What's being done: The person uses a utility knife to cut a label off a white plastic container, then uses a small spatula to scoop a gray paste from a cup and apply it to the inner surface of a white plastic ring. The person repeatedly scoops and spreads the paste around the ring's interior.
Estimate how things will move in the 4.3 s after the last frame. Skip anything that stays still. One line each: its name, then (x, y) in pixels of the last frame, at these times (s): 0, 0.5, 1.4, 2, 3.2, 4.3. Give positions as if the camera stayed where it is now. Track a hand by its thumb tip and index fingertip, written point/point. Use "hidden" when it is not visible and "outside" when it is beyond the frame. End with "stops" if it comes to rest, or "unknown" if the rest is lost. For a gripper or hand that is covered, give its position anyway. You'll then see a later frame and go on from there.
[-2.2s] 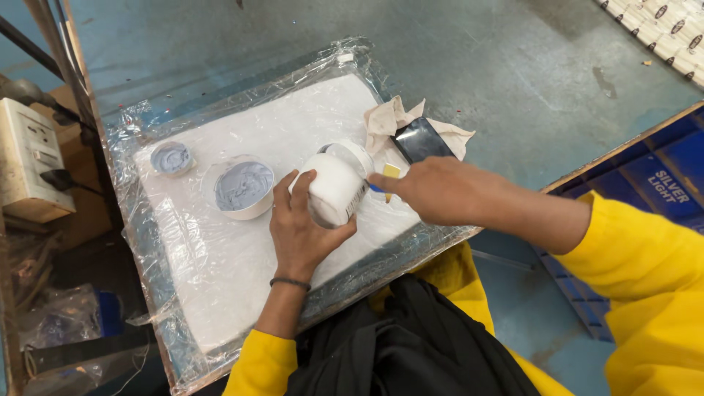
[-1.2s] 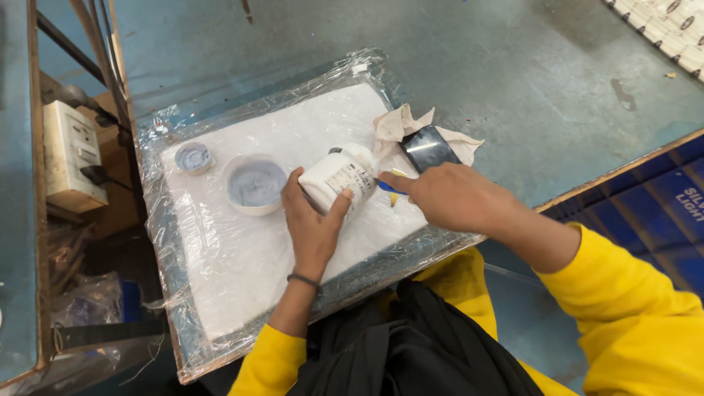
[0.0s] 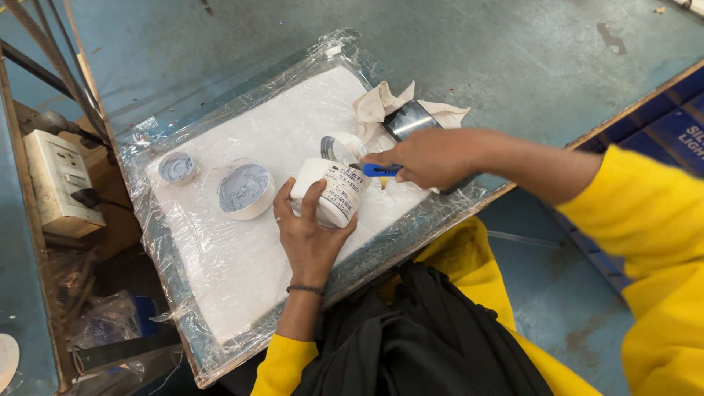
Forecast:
white labeled plastic container: (329, 191) (330, 193) (327, 191) (323, 186) (322, 196) (314, 208)
white plastic ring: (343, 150) (348, 152) (346, 154) (336, 150) (346, 171) (338, 175)
blue utility knife: (388, 171) (400, 177) (409, 200) (403, 205) (407, 224) (430, 170)
left hand: (351, 217)/(320, 182) (346, 218)/(329, 187) (352, 221)/(319, 183) (354, 219)/(308, 179) (346, 231)/(307, 181) (342, 237)/(288, 201)
right hand: (400, 179)/(362, 160) (407, 187)/(373, 169) (403, 206)/(371, 179) (392, 208)/(364, 180) (395, 227)/(364, 208) (409, 192)/(405, 165)

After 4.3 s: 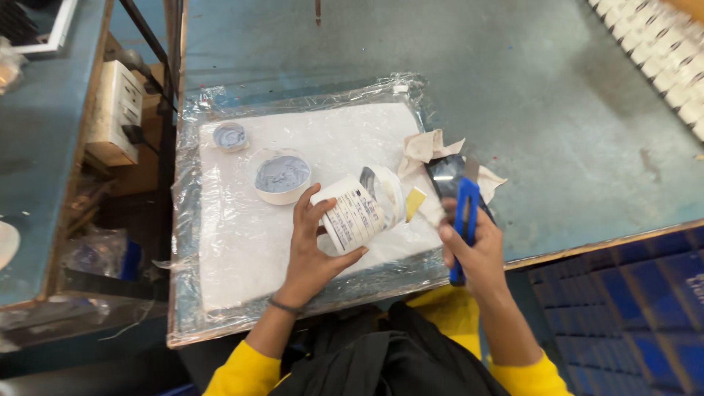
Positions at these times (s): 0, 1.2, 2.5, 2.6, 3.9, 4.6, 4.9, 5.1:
white labeled plastic container: (351, 213) (268, 286) (343, 221) (342, 218) (335, 207) (345, 198) stops
white plastic ring: (384, 192) (385, 258) (365, 177) (363, 173) (342, 171) (368, 163) (372, 166) (379, 169)
blue utility knife: (465, 220) (454, 252) (459, 290) (460, 290) (400, 222) (420, 226) (431, 236) (435, 239)
left hand: (364, 250)/(333, 199) (276, 347)/(234, 320) (370, 249)/(305, 204) (369, 248)/(303, 202) (370, 226)/(310, 188) (373, 225)/(321, 182) (372, 226)/(321, 180) (374, 228)/(327, 180)
right hand: (440, 232)/(443, 208) (420, 285)/(426, 252) (444, 282)/(414, 257) (445, 283)/(415, 256) (439, 272)/(413, 207) (432, 240)/(402, 194) (432, 250)/(396, 207) (432, 248)/(397, 206)

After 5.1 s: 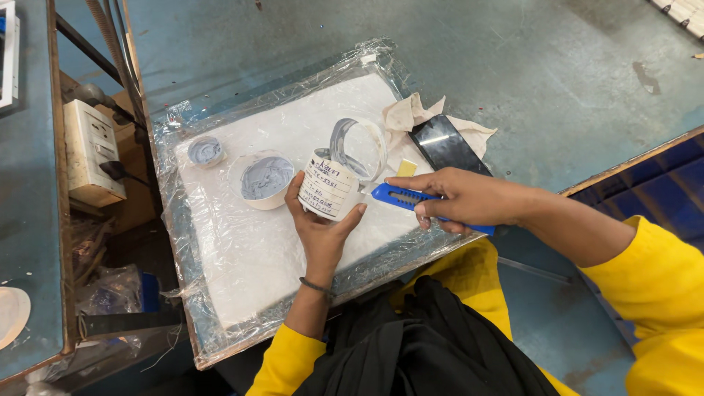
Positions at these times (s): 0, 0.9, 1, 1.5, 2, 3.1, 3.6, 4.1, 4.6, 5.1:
white labeled plastic container: (329, 187) (335, 191) (337, 189) (351, 192) (342, 184) (244, 306) (202, 329) (202, 103) (275, 91) (277, 92)
white plastic ring: (359, 148) (367, 161) (367, 161) (383, 176) (364, 142) (352, 192) stops
blue utility knife: (424, 207) (434, 212) (433, 215) (438, 219) (445, 172) (376, 141) (377, 159) stops
left hand: (362, 210)/(304, 173) (364, 220)/(313, 170) (363, 218)/(312, 170) (366, 231)/(332, 168) (362, 217)/(319, 164) (220, 372)/(212, 269) (233, 379)/(160, 315) (225, 128)/(171, 94) (279, 118)/(261, 92) (304, 226)/(295, 207)
right hand: (420, 217)/(378, 183) (426, 217)/(389, 196) (424, 217)/(389, 195) (434, 227)/(391, 203) (430, 181)/(440, 145) (393, 162)/(386, 110) (396, 197)/(388, 174) (398, 225)/(355, 209) (383, 255)/(374, 220) (387, 258)/(380, 246)

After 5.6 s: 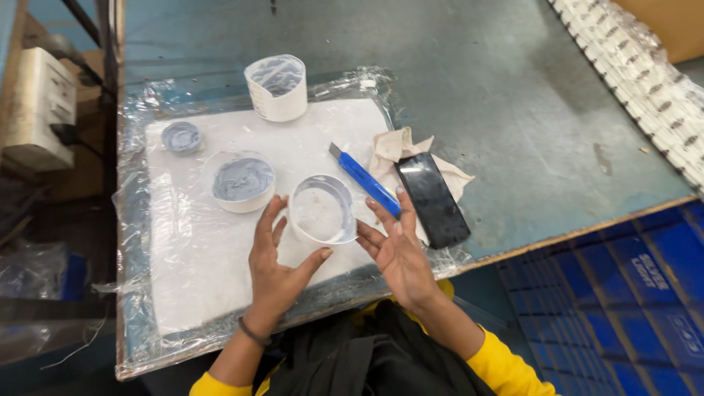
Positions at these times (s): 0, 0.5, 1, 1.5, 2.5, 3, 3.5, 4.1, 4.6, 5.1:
white plastic ring: (323, 210) (250, 316) outside outside (237, 356) (264, 343) (277, 332) (275, 332) (273, 334) (270, 336)
small yellow spatula: (380, 206) (380, 206) (380, 206) (380, 195) (321, 272) (292, 291) (272, 295) (280, 296) (285, 300) (286, 305)
left hand: (331, 252)/(276, 198) (288, 344)/(188, 334) outside outside outside/(205, 325) (178, 392)/(245, 327) (201, 366)/(264, 324) (216, 377)/(257, 323) outside/(244, 323) outside/(237, 328)
right hand: (397, 227)/(399, 190) (358, 282)/(325, 225) (430, 256)/(429, 260) (383, 220)/(360, 214) (322, 294)/(318, 285) (297, 312)/(282, 308) (282, 320)/(255, 328) (293, 320)/(268, 320) (297, 326)/(277, 325) (302, 337)/(279, 333)

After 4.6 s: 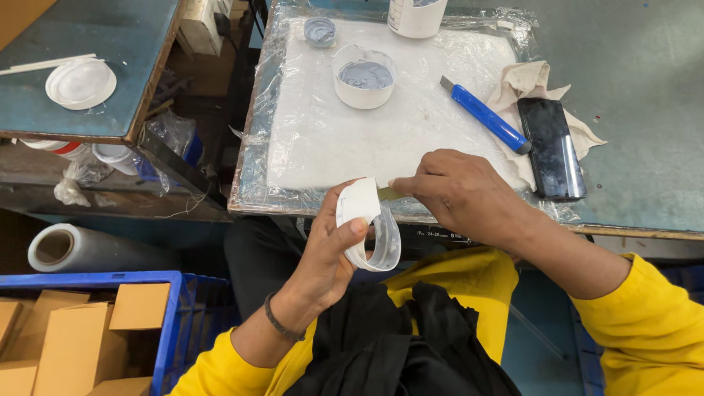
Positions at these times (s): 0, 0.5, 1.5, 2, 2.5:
white plastic ring: (367, 224) (371, 224) (368, 228) (372, 231) (378, 256)
small yellow spatula: (388, 194) (395, 198) (403, 206) (408, 210) (405, 215)
left hand: (361, 220)/(363, 183) (369, 237)/(361, 180) (382, 284)/(339, 182) (400, 294)/(342, 194) (421, 310)/(353, 254)
right hand: (415, 193)/(398, 186) (419, 200)/(400, 190) (426, 215)/(399, 200) (419, 218)/(403, 206) (428, 227)/(399, 212)

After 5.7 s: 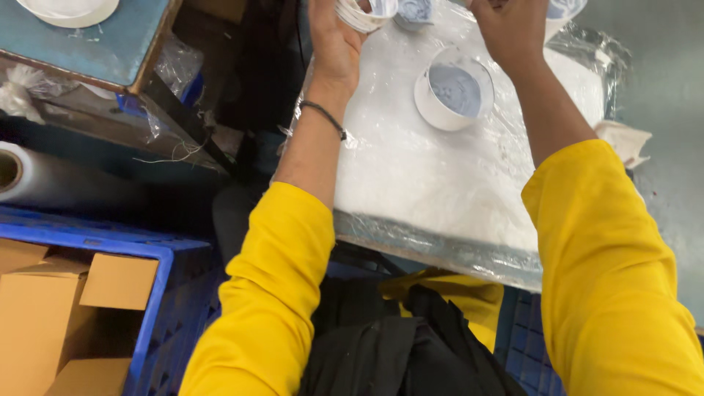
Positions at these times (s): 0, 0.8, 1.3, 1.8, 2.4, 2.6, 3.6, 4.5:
white plastic ring: (366, 11) (345, 15) (378, 28) (385, 27) (387, 22) (387, 22) (388, 25) (378, 10)
small yellow spatula: hidden hidden hidden (426, 2) (427, 0) (427, 1) outside outside
left hand: outside outside/(354, 2) outside/(385, 2) outside outside outside outside outside
right hand: outside outside/(450, 1) (444, 2)/outside (445, 9)/(443, 6) (445, 16)/(441, 12) (442, 16)/(439, 14) (448, 16)/(445, 14) outside

